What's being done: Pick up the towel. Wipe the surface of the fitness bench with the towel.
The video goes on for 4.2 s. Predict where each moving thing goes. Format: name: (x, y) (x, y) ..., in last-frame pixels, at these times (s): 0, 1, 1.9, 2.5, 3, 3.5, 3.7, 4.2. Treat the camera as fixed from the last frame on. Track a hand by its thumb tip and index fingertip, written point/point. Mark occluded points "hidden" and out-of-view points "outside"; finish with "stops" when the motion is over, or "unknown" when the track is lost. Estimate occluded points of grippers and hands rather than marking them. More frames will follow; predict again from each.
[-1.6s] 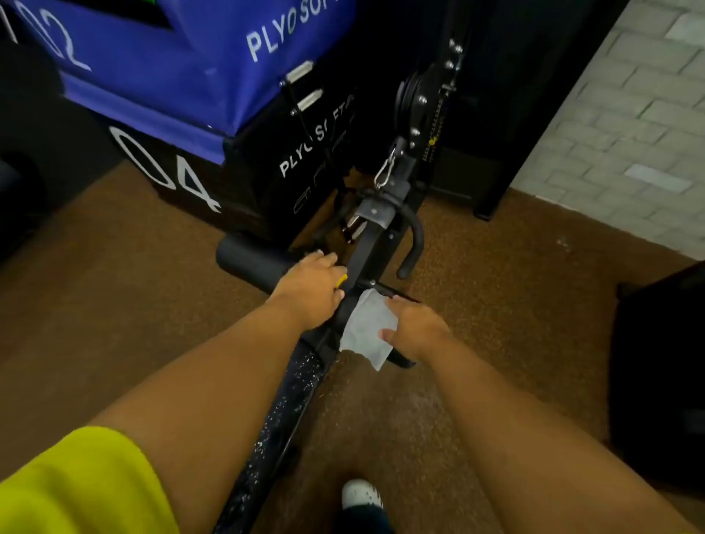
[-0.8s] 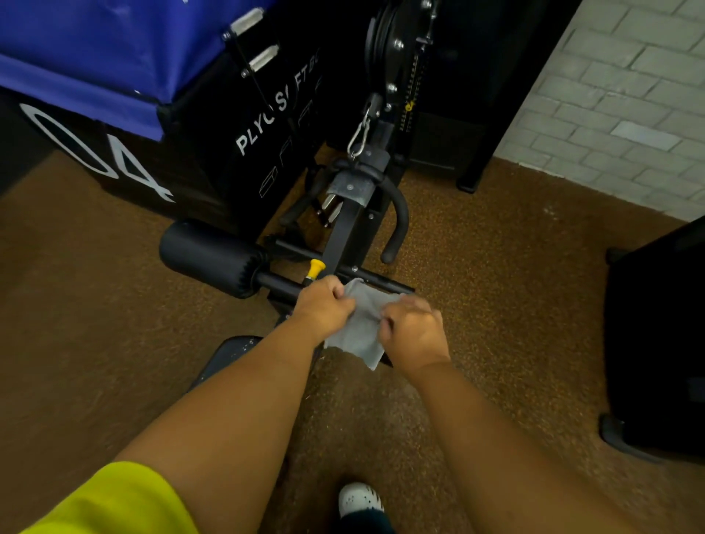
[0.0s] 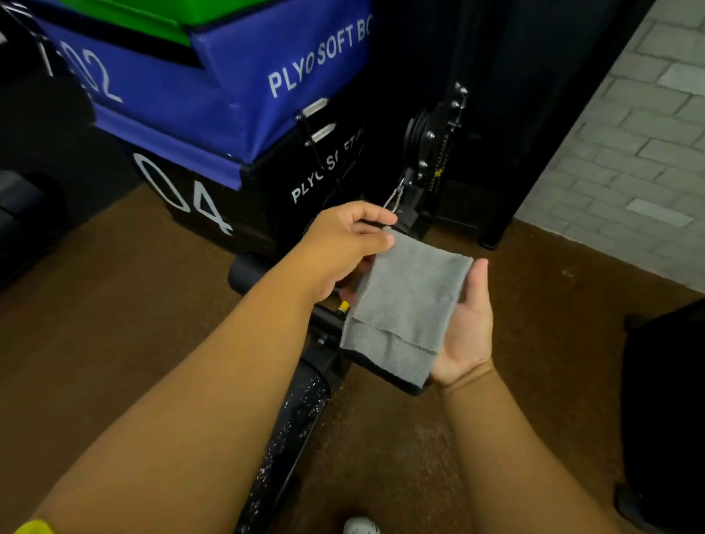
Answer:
small gray towel: (405, 305) (286, 433) (301, 415) (279, 384) (276, 371) (277, 356) (266, 371) (277, 376)
left hand: (392, 240)/(397, 223) (236, 457)/(291, 395) (235, 432)/(234, 402) (228, 428)/(215, 402) (231, 438)/(214, 410) (232, 427)/(214, 407) stops
right hand: (457, 258)/(379, 259) (340, 375)/(284, 353) (295, 392)/(296, 400) (271, 398)/(271, 368) (275, 377)/(269, 356) (277, 361)/(274, 343) (263, 374)/(255, 358) (281, 378)/(269, 365)

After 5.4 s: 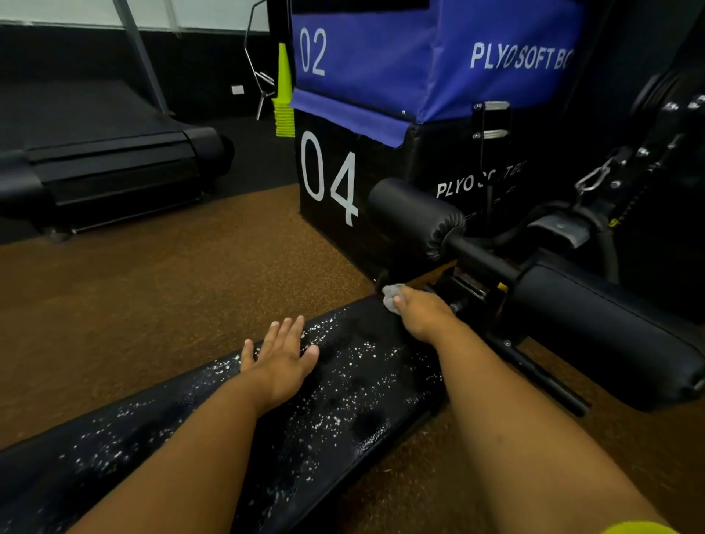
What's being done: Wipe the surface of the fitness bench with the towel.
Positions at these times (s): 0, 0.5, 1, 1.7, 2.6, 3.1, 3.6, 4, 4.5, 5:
small gray towel: (394, 297) (393, 321) (419, 334) (416, 339) (407, 345) (427, 340) (424, 365) (433, 369) (447, 345) (424, 372)
right hand: (397, 296)/(392, 292) (391, 328)/(377, 309) (430, 338)/(411, 320) (438, 350)/(405, 322) (404, 355)/(393, 335) (421, 348)/(413, 329) (419, 382)/(406, 355) (429, 389)/(416, 360) (446, 352)/(448, 333) (406, 378)/(400, 357)

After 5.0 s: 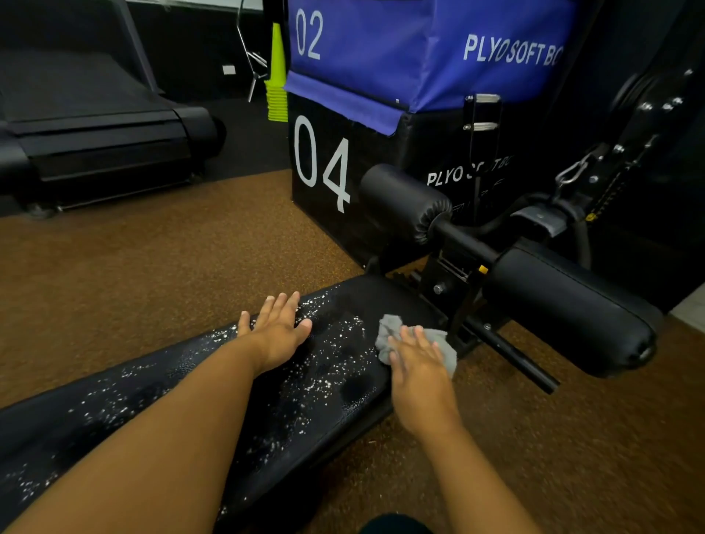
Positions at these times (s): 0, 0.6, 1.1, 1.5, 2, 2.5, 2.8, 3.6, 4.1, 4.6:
small gray towel: (408, 342) (400, 329) (375, 314) (360, 310) (354, 305) (365, 286) (330, 287) (321, 284) (345, 282) (337, 284)
left hand: (307, 319)/(298, 291) (308, 318)/(298, 291) (308, 319)/(298, 291) (308, 319)/(298, 291) (307, 318)/(297, 291) (307, 317)/(298, 290) (307, 318)/(298, 290) (307, 318)/(297, 288) (294, 310)/(279, 276) (222, 346)/(211, 316)
right hand: (392, 347)/(387, 329) (395, 333)/(390, 310) (360, 316)/(356, 296) (346, 316)/(338, 297) (353, 311)/(341, 296) (368, 298)/(359, 276) (335, 290)/(327, 275) (323, 275)/(324, 284) (340, 283)/(338, 273) (337, 288)/(329, 278)

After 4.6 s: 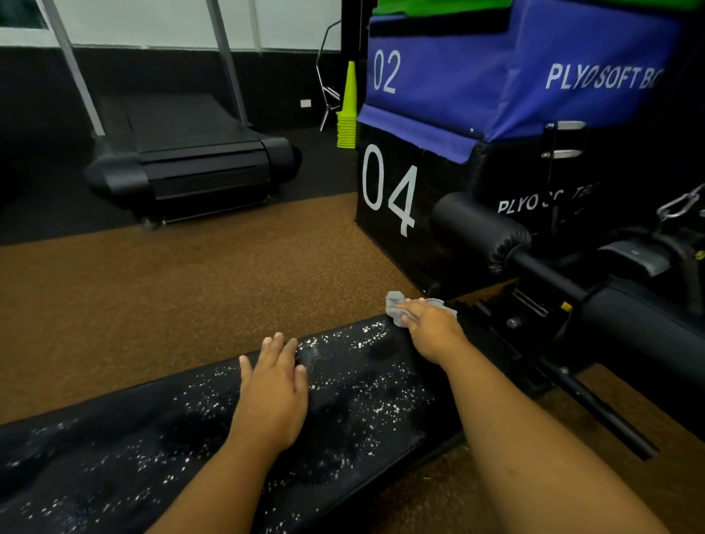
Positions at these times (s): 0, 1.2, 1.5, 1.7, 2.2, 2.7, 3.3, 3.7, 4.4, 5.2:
small gray towel: (407, 308) (394, 319) (403, 323) (384, 332) (419, 346) (422, 349) (433, 371) (447, 380) (440, 416) (451, 425)
left hand: (300, 358)/(292, 329) (299, 360)/(299, 337) stops
right hand: (406, 313)/(398, 302) (394, 323)/(384, 307) (406, 338)/(393, 320) (391, 345)/(374, 331) (432, 358)/(410, 344) (423, 366)/(402, 347) (450, 387)/(423, 370) (465, 401)/(434, 377) (462, 439)/(428, 421) (478, 450)/(438, 424)

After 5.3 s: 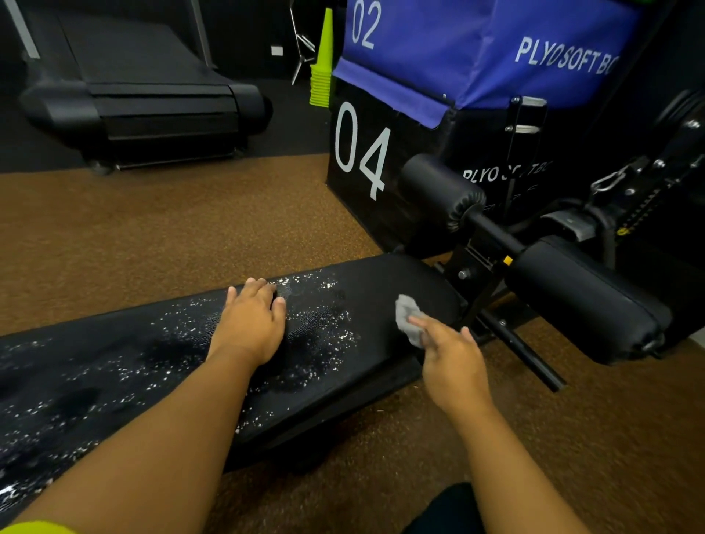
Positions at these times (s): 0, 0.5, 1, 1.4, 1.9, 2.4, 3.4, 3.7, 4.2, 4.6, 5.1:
small gray towel: (410, 319) (372, 319) (348, 324) (332, 315) (337, 307) (347, 280) (309, 271) (321, 269) (335, 264) (342, 260) (300, 268)
right hand: (430, 337)/(410, 313) (352, 324)/(352, 301) (335, 333)/(327, 311) (321, 327)/(313, 307) (347, 312)/(334, 300) (352, 290)/(347, 280) (316, 278)/(312, 268) (318, 277)/(319, 269) (344, 274)/(340, 261) (352, 275)/(343, 266) (305, 270)/(294, 276)

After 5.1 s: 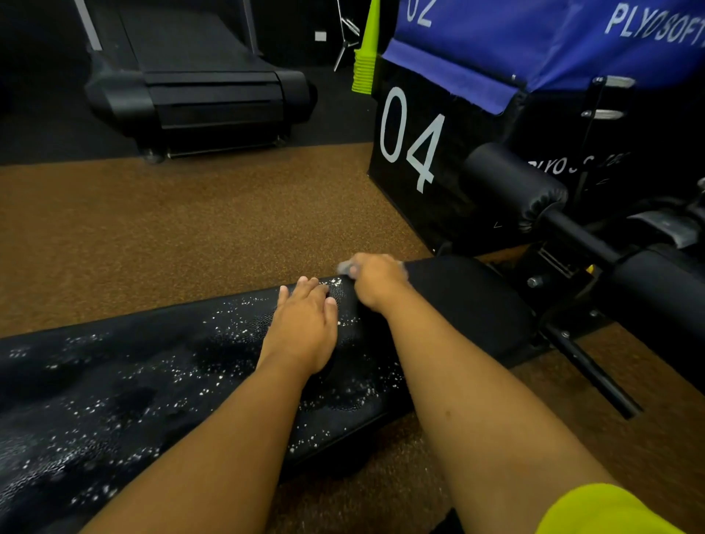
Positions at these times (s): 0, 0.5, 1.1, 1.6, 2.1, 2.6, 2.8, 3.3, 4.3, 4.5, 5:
small gray towel: (352, 268) (328, 270) (353, 269) (310, 279) (346, 271) (362, 284) (351, 307) (373, 306) (370, 368) (391, 353) (385, 373)
left hand: (328, 295)/(324, 279) (285, 283)/(283, 267) (276, 301)/(276, 286) (280, 303)/(279, 290) stops
right hand: (358, 270)/(346, 275) (340, 275)/(329, 278) (364, 287)/(352, 274) (327, 289)/(310, 288) (366, 281)/(347, 276) (363, 289)/(350, 272) (369, 321)/(346, 307) (384, 319)/(367, 305) (375, 384)/(352, 367) (402, 363)/(381, 349) (386, 391)/(364, 376)

